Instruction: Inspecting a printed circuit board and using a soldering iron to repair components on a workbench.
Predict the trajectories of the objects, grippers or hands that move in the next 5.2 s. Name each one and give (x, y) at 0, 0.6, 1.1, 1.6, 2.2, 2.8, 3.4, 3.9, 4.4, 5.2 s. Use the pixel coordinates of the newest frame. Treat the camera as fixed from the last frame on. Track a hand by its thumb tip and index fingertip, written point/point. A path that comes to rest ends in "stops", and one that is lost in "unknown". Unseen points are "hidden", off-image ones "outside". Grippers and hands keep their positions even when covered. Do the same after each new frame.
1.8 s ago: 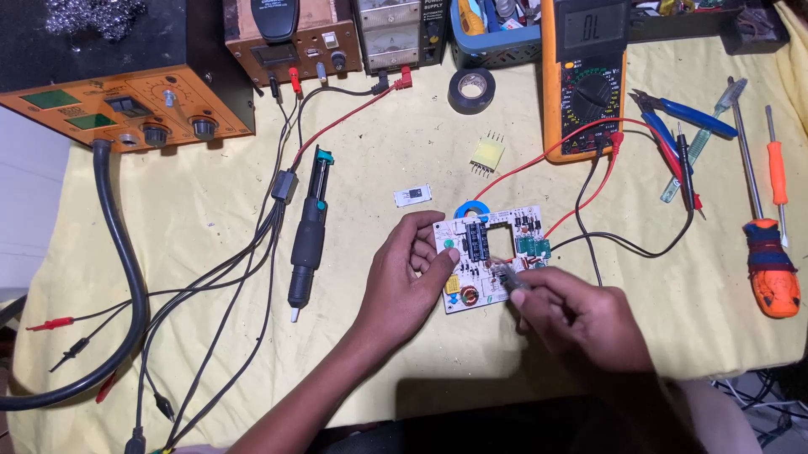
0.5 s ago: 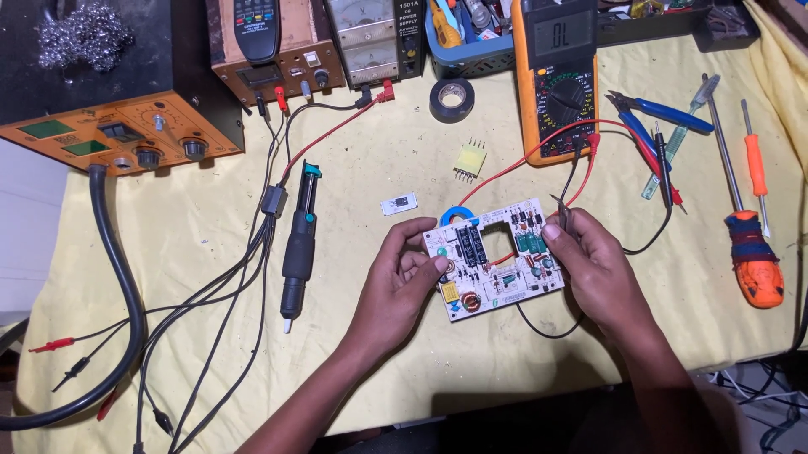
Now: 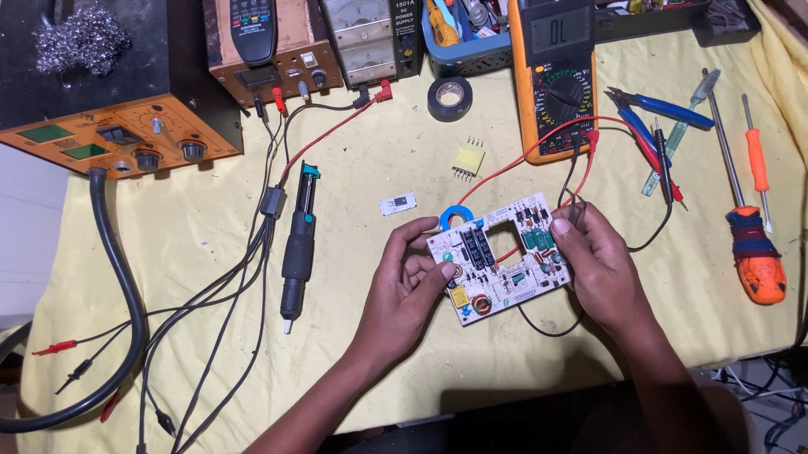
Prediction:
white and green circuit board: (500, 259) (513, 263) (515, 272) (503, 282) (477, 242) (479, 248) (480, 257) (480, 252) (483, 253) (457, 254)
curved metal tweezers: (576, 217) (588, 213) (583, 218) (557, 223) (565, 223) (570, 227) (576, 227) (579, 228) (582, 227) (551, 230)
left hand: (452, 268)/(438, 222) (494, 350)/(485, 265) (488, 339)/(481, 291) (478, 350)/(473, 295) (416, 263)/(420, 264) (424, 256)/(454, 253) (425, 259)/(451, 275) (427, 262)/(455, 265) (449, 307)/(457, 278) (421, 299)/(431, 276)
right hand: (558, 223)/(547, 233) (565, 218)/(550, 226) (564, 224)/(549, 233) (540, 226)/(532, 237) (544, 221)/(533, 241) (541, 229)/(540, 240) (547, 226)/(543, 236) (553, 228)/(549, 229) (551, 225)/(547, 231) (516, 231)/(516, 242)

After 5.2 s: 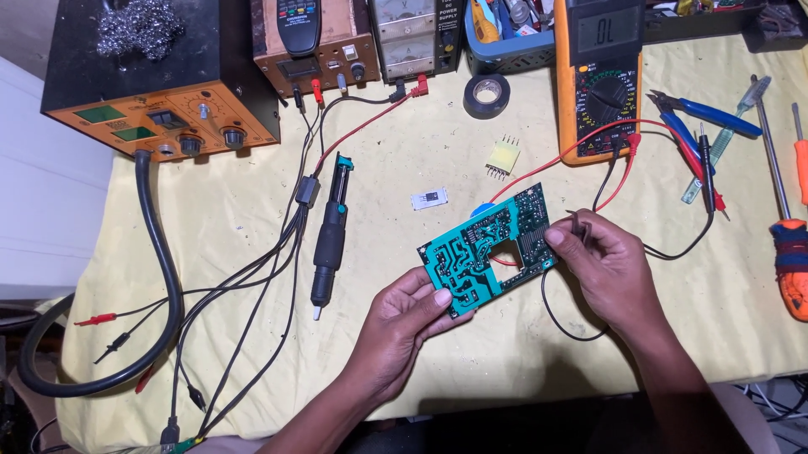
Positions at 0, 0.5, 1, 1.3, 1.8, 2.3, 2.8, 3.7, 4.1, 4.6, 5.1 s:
white and green circuit board: (489, 251) (492, 253) (462, 241) (446, 238) (428, 244) (433, 245) (422, 228) stops
curved metal tweezers: (585, 232) (584, 233) (602, 210) (587, 211) (597, 219) stops
blue-handled soldering iron: hidden hidden hidden outside outside outside outside (611, 285) stops
left hand: (451, 294)/(461, 272) (451, 297)/(462, 273) (427, 279)/(441, 255) (412, 279)/(423, 247) (397, 281)/(404, 252) (400, 281)/(411, 253) (390, 270)/(401, 241) (394, 271)/(406, 244) stops
right hand: (549, 232)/(548, 243) (549, 235)/(547, 244) (596, 214)/(597, 183) (588, 204)/(595, 178) outside outside unknown

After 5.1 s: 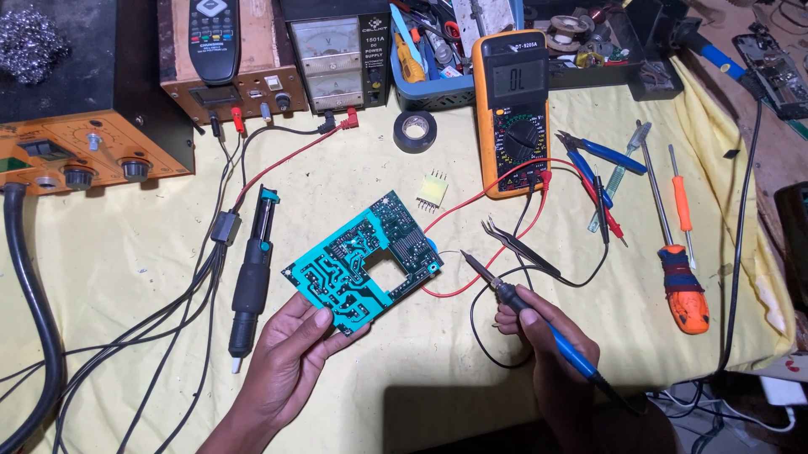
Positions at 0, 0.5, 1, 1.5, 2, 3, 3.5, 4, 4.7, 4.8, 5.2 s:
white and green circuit board: (362, 264) (363, 265) (363, 266) (363, 266) (399, 272) (416, 288) (409, 291) stops
blue-handled soldering iron: (533, 317) (530, 317) (530, 317) (542, 317) (504, 358) (491, 358) stops
left hand: (328, 313)/(342, 281) (328, 314)/(343, 281) (329, 314)/(343, 282) (330, 313)/(344, 283) (356, 319)/(373, 288) (367, 329)/(396, 296) (371, 327)/(395, 305) (378, 329)/(398, 308) (374, 333)/(398, 308) stops
right hand: (527, 314)/(518, 289) (524, 312)/(517, 288) (522, 312)/(516, 288) (537, 317)/(533, 290) (528, 373)/(522, 338) (521, 367)/(510, 344) (523, 353)/(508, 335) (523, 357)/(506, 338) (520, 356)/(506, 337) stops

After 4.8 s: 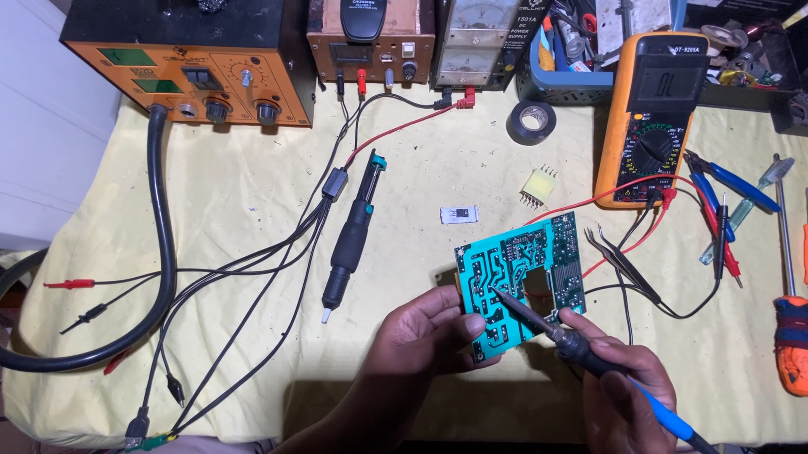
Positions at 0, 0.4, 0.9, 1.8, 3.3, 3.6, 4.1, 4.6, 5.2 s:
blue-handled soldering iron: (600, 367) (597, 367) (597, 368) (596, 367) (598, 370) (600, 366) (618, 368) (626, 366) (674, 325)
left hand: (482, 317)/(499, 296) (481, 317)/(498, 298) (482, 316)/(498, 297) (481, 315)/(498, 297) (481, 317)/(497, 300) (476, 315)/(494, 297) (469, 305)/(490, 285) (471, 310)/(492, 286) (485, 325)/(504, 300)
right hand: (609, 374)/(598, 355) (606, 372)/(594, 353) (608, 377)/(593, 355) (591, 379)/(588, 352) (610, 381)/(598, 359) (617, 380)/(601, 356) (640, 391)/(632, 357) (649, 392)/(642, 356) (702, 379)/(694, 321)

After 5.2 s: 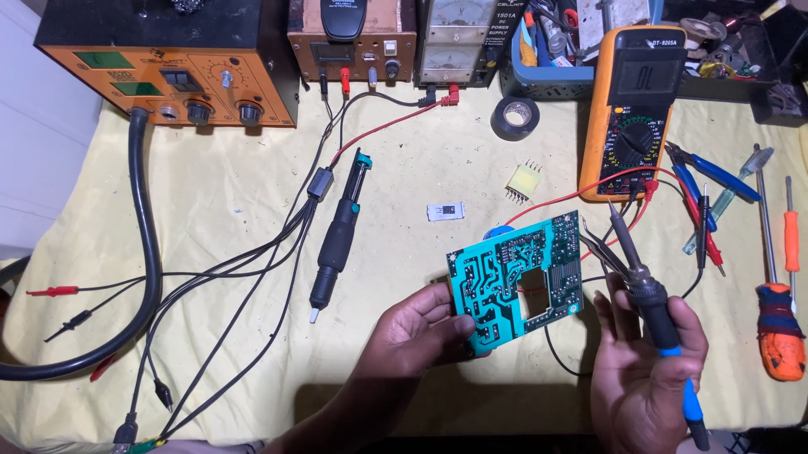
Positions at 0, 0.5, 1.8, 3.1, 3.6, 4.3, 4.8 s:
white and green circuit board: (518, 282) (540, 305) (543, 307) (540, 307) (463, 242) (432, 217) (426, 211)
blue-handled soldering iron: (656, 315) (661, 316) (658, 318) (663, 316) (641, 342) (622, 335) (631, 337)
left hand: (470, 320)/(490, 295) (493, 346)/(511, 319) (501, 353)/(515, 323) (496, 352)/(517, 321) (420, 304)/(439, 262) (390, 288)/(404, 243) (384, 284)/(399, 236)
right hand: (683, 367)/(677, 310) (697, 362)/(680, 307) (697, 358)/(676, 304) (706, 354)/(684, 301) (637, 337)/(634, 311) (611, 323)/(606, 299) (623, 335)/(614, 310)

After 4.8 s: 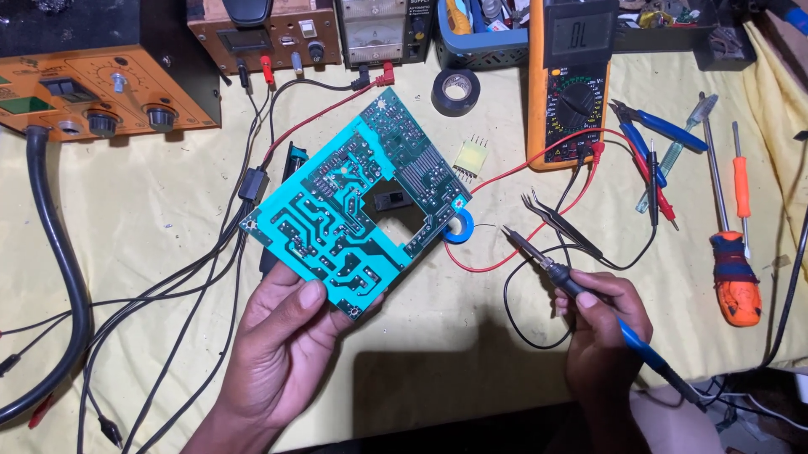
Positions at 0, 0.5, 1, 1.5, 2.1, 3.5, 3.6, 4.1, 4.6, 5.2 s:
white and green circuit board: (357, 204) (343, 198) (323, 186) (309, 180) (316, 185) (324, 189) stops
left hand: (318, 288)/(334, 233) (307, 284)/(318, 228) (287, 276)/(300, 222) (275, 274)/(286, 223) (281, 278)/(292, 229) (289, 278)/(301, 223) stops
right hand: (583, 302)/(573, 278) (582, 309)/(575, 286) (582, 307)/(576, 284) (577, 306)/(571, 284) (568, 298)/(561, 276) stops

